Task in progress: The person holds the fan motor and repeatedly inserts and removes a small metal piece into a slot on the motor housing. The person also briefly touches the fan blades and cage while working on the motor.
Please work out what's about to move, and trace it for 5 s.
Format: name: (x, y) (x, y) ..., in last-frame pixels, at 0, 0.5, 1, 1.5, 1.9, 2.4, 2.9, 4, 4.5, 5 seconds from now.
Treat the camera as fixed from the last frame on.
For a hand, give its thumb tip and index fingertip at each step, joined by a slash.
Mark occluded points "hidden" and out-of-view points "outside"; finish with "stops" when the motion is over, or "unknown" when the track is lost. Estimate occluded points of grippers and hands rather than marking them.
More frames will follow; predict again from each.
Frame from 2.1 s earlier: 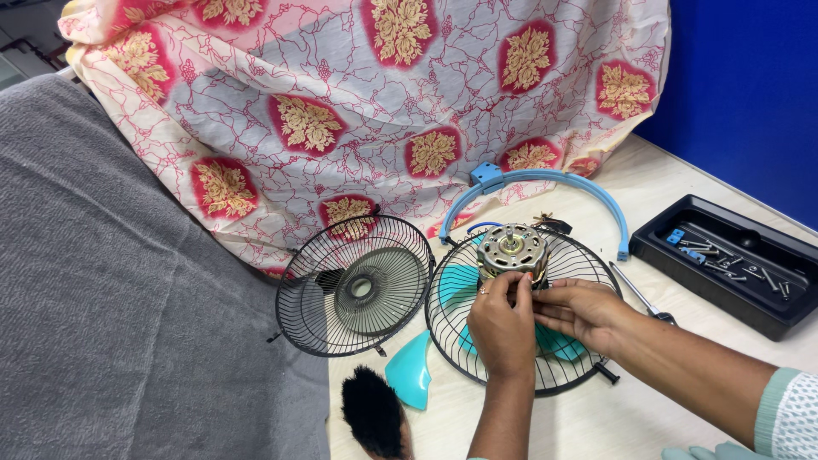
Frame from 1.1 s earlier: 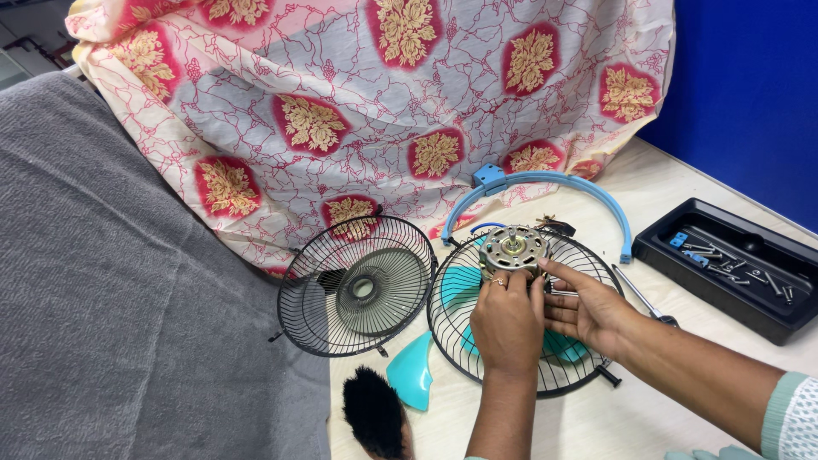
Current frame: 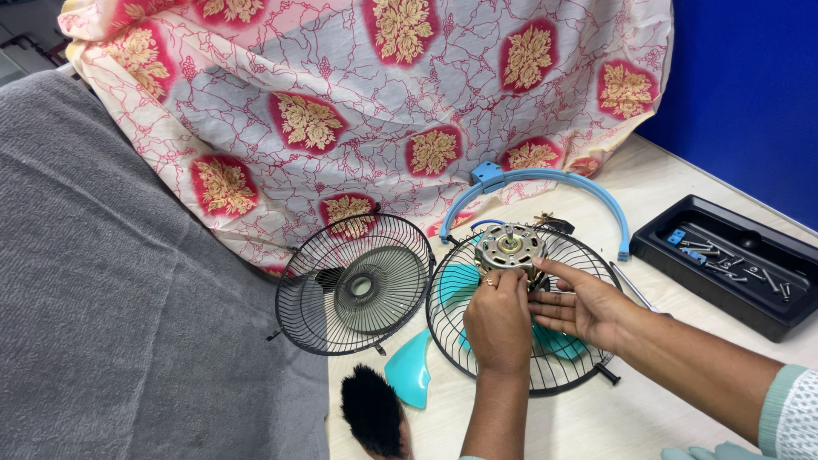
left hand: (520, 277)/(517, 276) (521, 280)/(519, 277) (525, 279)/(520, 278) (526, 280)/(521, 274) (530, 279)/(521, 276) (525, 278)/(519, 277) (525, 274)/(516, 278) (509, 283)/(513, 276) (529, 288)/(515, 281) (514, 294)/(519, 295)
right hand: (539, 265)/(538, 282) (539, 265)/(544, 287) (541, 265)/(539, 285) (540, 265)/(544, 287) (541, 266)/(534, 280) (541, 266)/(531, 279) (542, 266)/(533, 278) (540, 280)/(541, 284) (536, 300)/(534, 284) (539, 288)/(539, 275)

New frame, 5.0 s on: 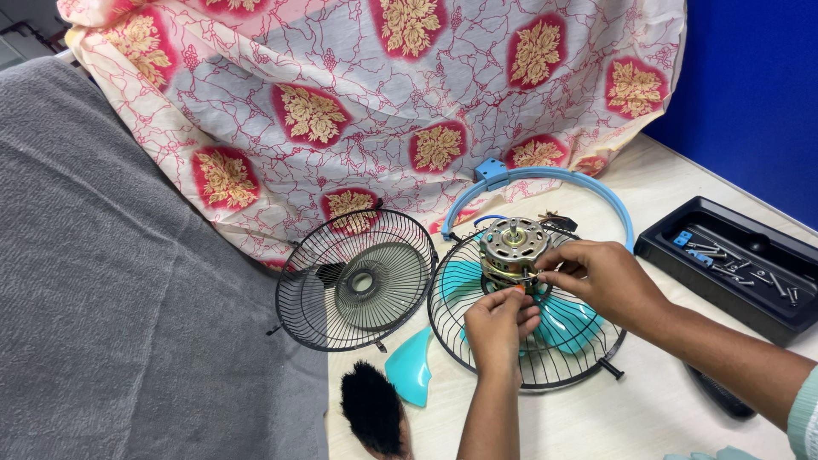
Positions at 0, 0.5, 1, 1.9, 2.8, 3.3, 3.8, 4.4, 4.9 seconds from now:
left hand: (517, 290)/(521, 292) (525, 277)/(542, 287) (528, 279)/(544, 286) (523, 277)/(536, 284) (520, 277)/(536, 286) (519, 279)/(535, 282) stops
right hand: (542, 284)/(542, 272) (543, 280)/(535, 264) (545, 285)/(538, 267) (544, 262)/(540, 248) (536, 279)/(535, 269) (539, 283)/(531, 269) (535, 281)/(535, 268) (534, 280)/(534, 271) (528, 274)/(531, 268)

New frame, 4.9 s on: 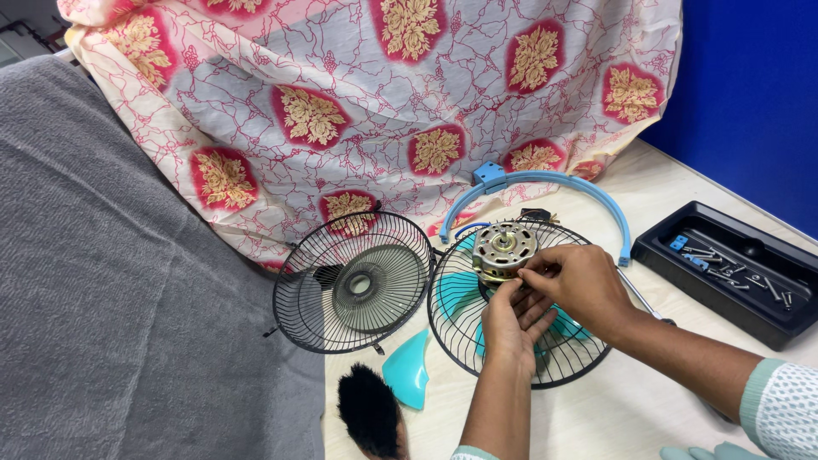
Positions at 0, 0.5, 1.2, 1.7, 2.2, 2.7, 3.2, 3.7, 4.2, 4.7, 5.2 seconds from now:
left hand: (513, 279)/(533, 279) (516, 277)/(536, 279) (519, 277)/(535, 279) (521, 278)/(536, 279) (521, 277)/(536, 279) (521, 276)/(536, 278) (520, 277)/(536, 279) (520, 277)/(537, 278) (523, 276)/(538, 278) stops

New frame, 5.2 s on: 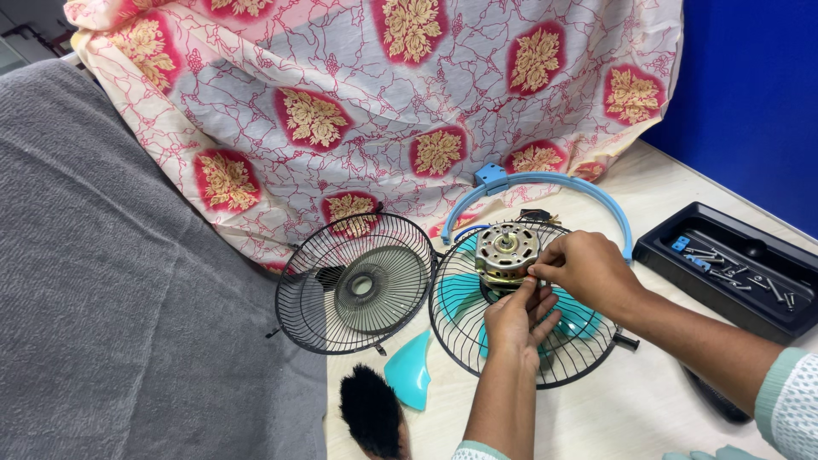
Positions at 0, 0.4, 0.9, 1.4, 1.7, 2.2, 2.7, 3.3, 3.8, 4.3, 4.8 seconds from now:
right hand: (535, 273)/(539, 269) (536, 274)/(540, 268) (539, 281)/(534, 271) (538, 280)/(538, 270) (541, 280)/(533, 268) (545, 283)/(536, 267) (551, 283)/(542, 268) (558, 271)/(554, 255) (545, 278)/(542, 257) (543, 269)/(555, 240) (543, 262)/(565, 242)

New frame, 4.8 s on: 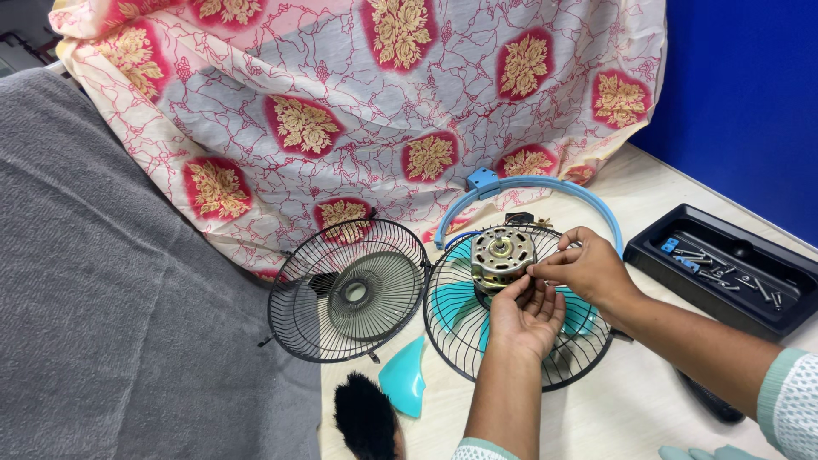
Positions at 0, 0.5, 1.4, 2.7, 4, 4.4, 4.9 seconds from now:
right hand: (535, 266)/(557, 246) (530, 275)/(546, 253) (532, 275)/(530, 255) (531, 284)/(538, 263) (530, 280)/(535, 263) (534, 281)/(538, 264) (536, 282)/(533, 270)

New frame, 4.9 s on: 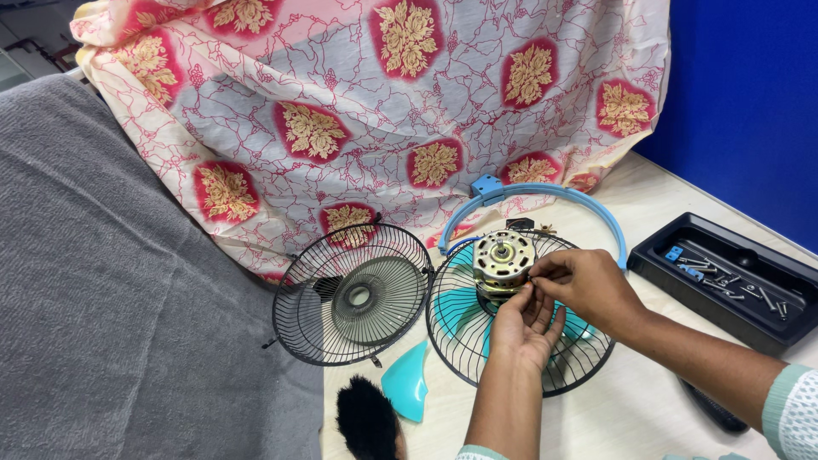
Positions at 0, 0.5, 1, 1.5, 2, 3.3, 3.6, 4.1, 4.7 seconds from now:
fan motor with black wire cage and teal blades: (505, 270) (503, 271) (500, 262) (501, 255) (499, 245) (498, 252) (499, 258) (507, 267) (507, 275)
small metal nut: hidden hidden hidden (550, 359) (552, 357) hidden hidden (545, 277) (523, 290)
left hand: (527, 288)/(534, 286) (525, 285)/(531, 288) (508, 280)/(521, 285) (510, 269)/(524, 276) (511, 258)/(522, 263) (509, 267)/(523, 274) (509, 275)/(524, 281) (517, 288)/(534, 295) (518, 295)/(538, 295)
right hand: (539, 286)/(537, 274) (565, 290)/(563, 280) (586, 299)/(594, 275) (572, 394)/(556, 378) (576, 381)/(555, 357) (566, 382)/(572, 377) (571, 334)/(581, 333) (553, 283)/(551, 271) (531, 296)/(527, 283)

